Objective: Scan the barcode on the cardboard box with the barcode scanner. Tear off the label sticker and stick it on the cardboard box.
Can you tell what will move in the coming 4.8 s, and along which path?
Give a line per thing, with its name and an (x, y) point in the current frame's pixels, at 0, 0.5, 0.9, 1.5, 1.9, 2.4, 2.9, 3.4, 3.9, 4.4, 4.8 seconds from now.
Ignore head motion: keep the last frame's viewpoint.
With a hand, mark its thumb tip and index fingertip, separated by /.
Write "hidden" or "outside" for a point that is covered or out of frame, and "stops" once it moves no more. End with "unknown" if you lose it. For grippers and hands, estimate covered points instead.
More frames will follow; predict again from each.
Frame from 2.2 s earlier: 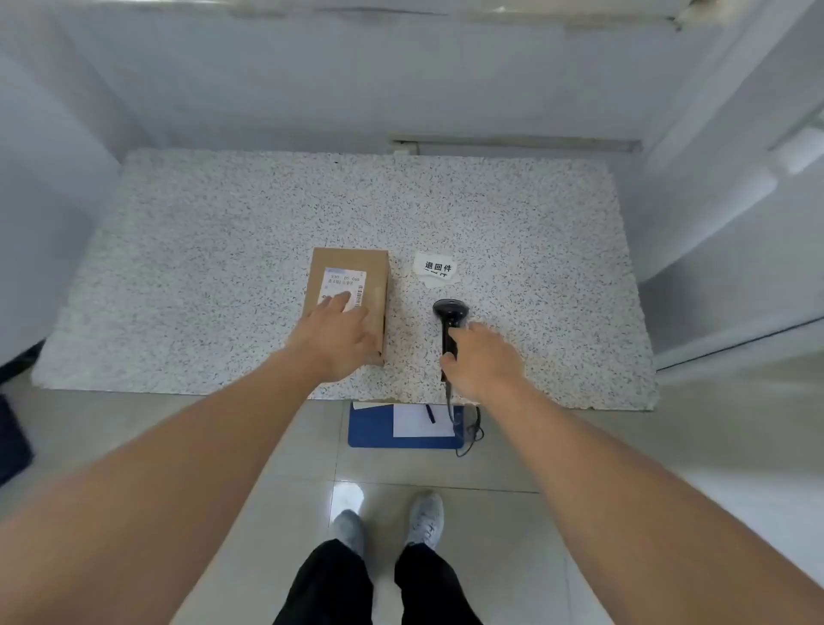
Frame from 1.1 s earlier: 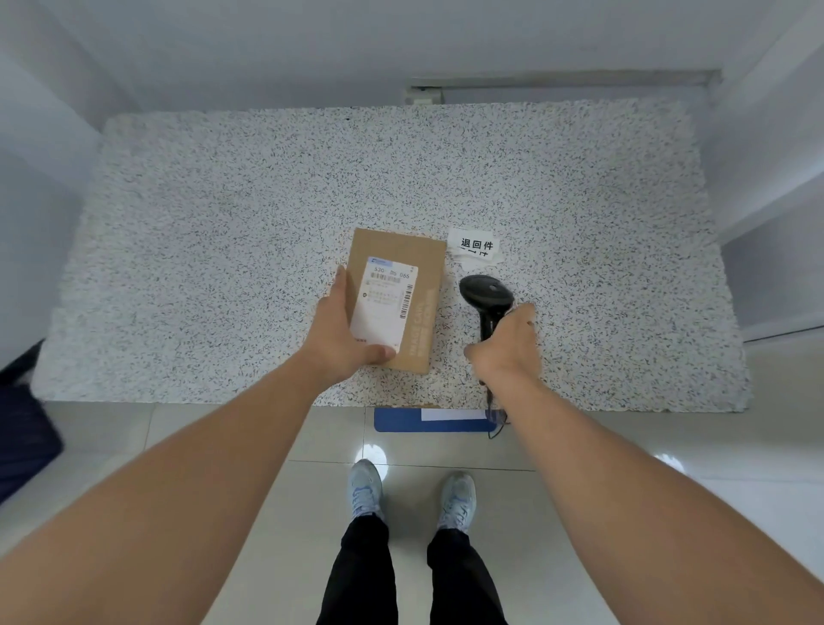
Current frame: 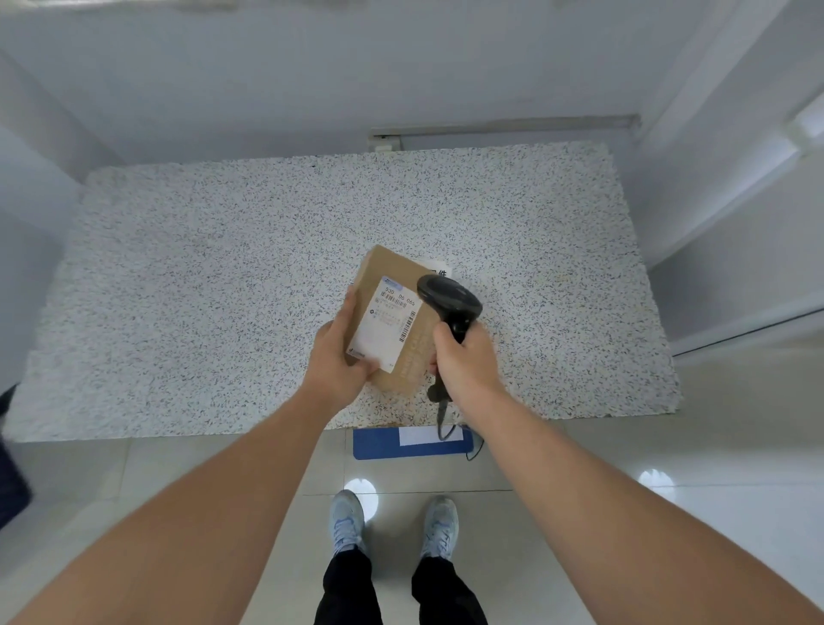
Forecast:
brown cardboard box: (393, 320) (380, 295) (379, 293) (369, 298) (365, 297) (352, 304) stops
black handheld barcode scanner: (451, 325) (429, 324) (433, 321) (471, 320) (473, 332) (470, 334) (443, 380) stops
white label sticker with black characters: (432, 272) (432, 272) (432, 272) (432, 272) (432, 272) (432, 272) (432, 272) (432, 272) (434, 269) (441, 256) (430, 234)
left hand: (371, 363)/(347, 285) (371, 341)/(333, 280) (372, 338)/(332, 277) (364, 342)/(325, 284) (360, 342)/(319, 285) (349, 346)/(307, 295) (370, 296)/(348, 256) (414, 265)/(414, 243) (415, 273)/(412, 265) (419, 255)/(417, 245) (407, 229)/(409, 234)
right hand: (437, 326)/(435, 330) (416, 319)/(414, 332) (417, 318)/(417, 329) (459, 323)/(471, 325) (460, 337)/(476, 335) (452, 345)/(468, 349) (465, 285)/(481, 282) (465, 279)/(463, 265) (447, 270)/(454, 270) (465, 252)/(457, 255) (456, 232)/(445, 232)

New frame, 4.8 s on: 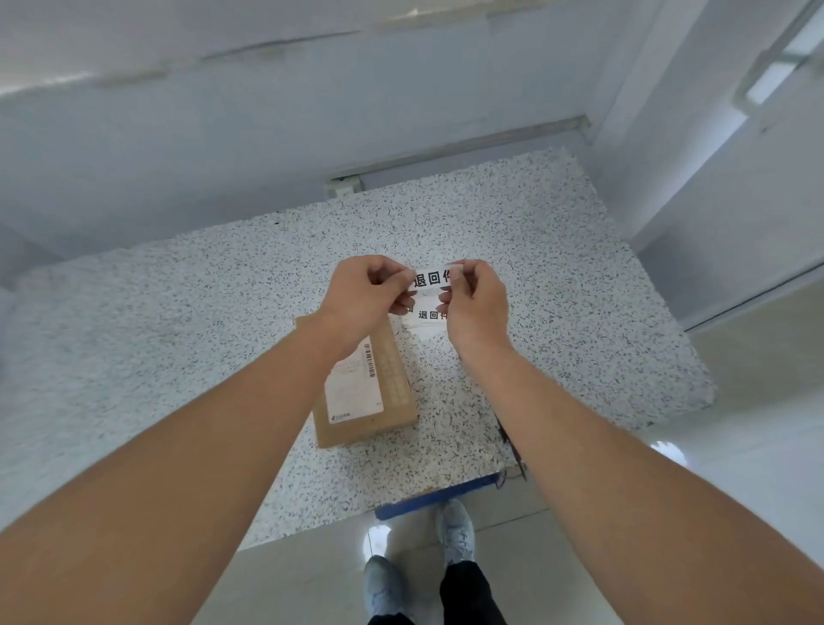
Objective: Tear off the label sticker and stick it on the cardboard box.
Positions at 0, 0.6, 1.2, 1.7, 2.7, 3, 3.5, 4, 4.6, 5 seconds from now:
white label sticker with black characters: (431, 277) (406, 256) (377, 235) (359, 261) (361, 242) (353, 260) (357, 263) (370, 263) (398, 287) (354, 328)
left hand: (408, 278)/(410, 282) (362, 270)/(372, 267) (332, 265)/(343, 260) (337, 271)/(344, 267) (341, 250)/(346, 251) (331, 258)/(340, 259) (336, 257)/(345, 262) (346, 265)/(357, 271) (295, 302)/(286, 324) (237, 375)/(226, 388)
right hand: (459, 269)/(448, 272) (450, 240)/(433, 245) (359, 272)/(367, 257) (364, 276)/(367, 268) (357, 252)/(368, 247) (349, 263)/(363, 264) (353, 261)/(364, 265) (375, 272)/(378, 272) (427, 281)/(429, 293) (361, 324)/(370, 334)

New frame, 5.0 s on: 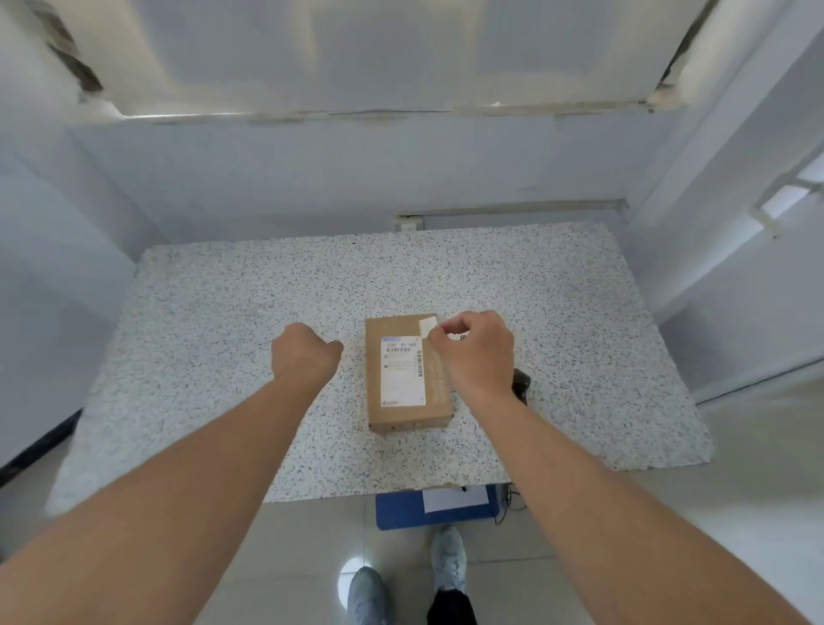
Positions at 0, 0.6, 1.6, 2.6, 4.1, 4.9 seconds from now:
white label sticker with black characters: (429, 327) (395, 351) (410, 342) (401, 325) stops
left hand: (328, 349)/(323, 356) (374, 352)/(371, 357) (389, 339)/(390, 347) (382, 316)/(377, 321) (383, 321)/(365, 314) (371, 319)/(357, 330)
right hand: (434, 326)/(440, 334) (412, 354)/(417, 360) (437, 333)/(443, 329) (420, 316)/(422, 321) (413, 320)/(425, 321) (428, 316)/(431, 318)

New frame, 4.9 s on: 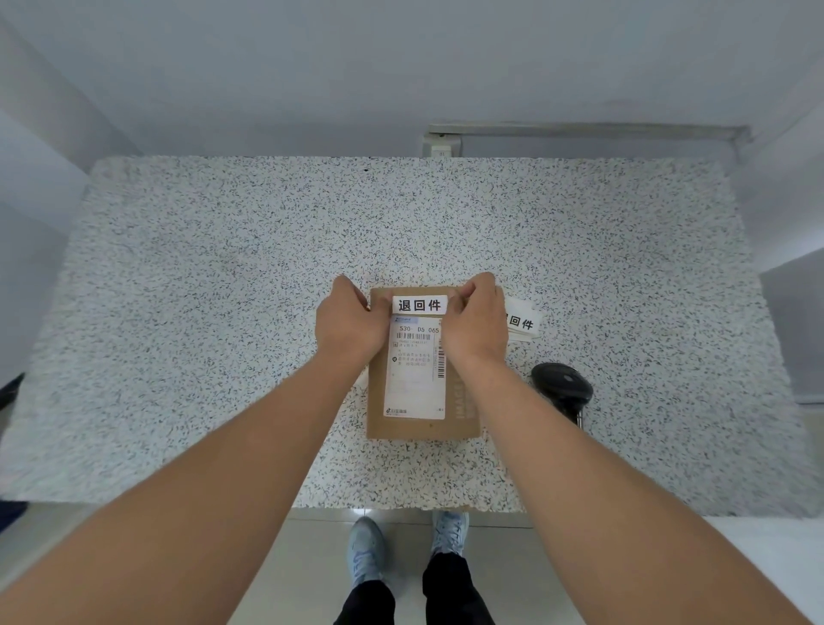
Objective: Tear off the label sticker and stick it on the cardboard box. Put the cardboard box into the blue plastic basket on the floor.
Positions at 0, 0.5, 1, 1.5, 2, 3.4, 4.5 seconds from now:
left hand: (381, 290)/(360, 303) (401, 302)/(359, 300) (386, 301)/(372, 290) (396, 379)/(385, 332) (411, 426)/(394, 361) unknown
right hand: (460, 291)/(464, 294) (427, 300)/(458, 293) (463, 309)/(461, 299) (439, 367)/(451, 337) (425, 413)/(449, 363) unknown

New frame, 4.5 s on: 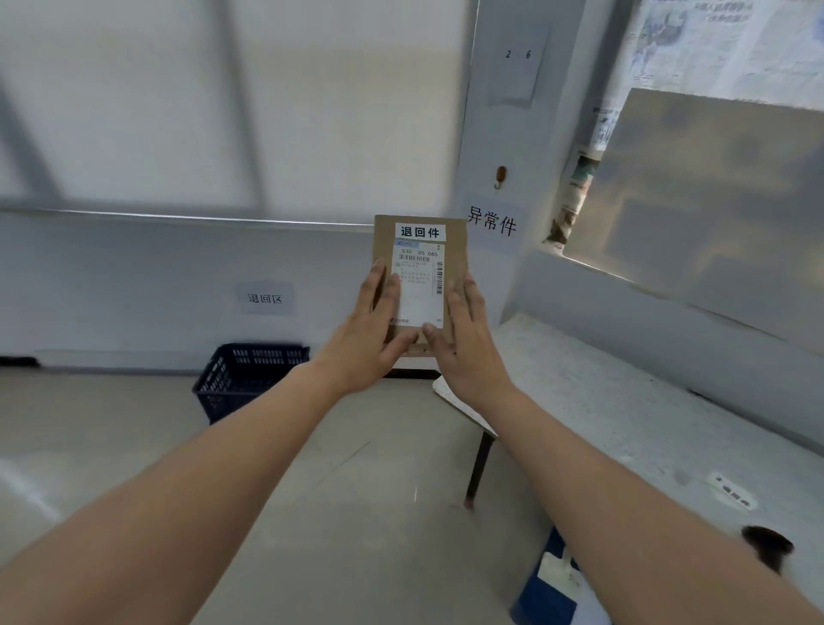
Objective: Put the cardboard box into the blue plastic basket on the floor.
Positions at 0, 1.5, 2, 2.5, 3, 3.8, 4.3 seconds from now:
brown cardboard box: (418, 283) (188, 241) (162, 255) (174, 268) (186, 282) (218, 336) (234, 363)
white label sticker with black characters: (420, 232) (182, 211) (161, 228) (174, 245) (190, 262) (222, 319) (237, 348)
left hand: (416, 327)/(393, 269) (183, 261)/(167, 232) (149, 268)/(145, 247) (162, 274)/(160, 259) (168, 285)/(174, 275) (201, 343)/(208, 330) (220, 370)/(226, 357)
right hand: (430, 320)/(452, 276) (189, 257)/(203, 230) (151, 265)/(179, 247) (166, 272)/(191, 261) (175, 283)/(199, 276) (210, 343)/(226, 331) (228, 371)/(241, 359)

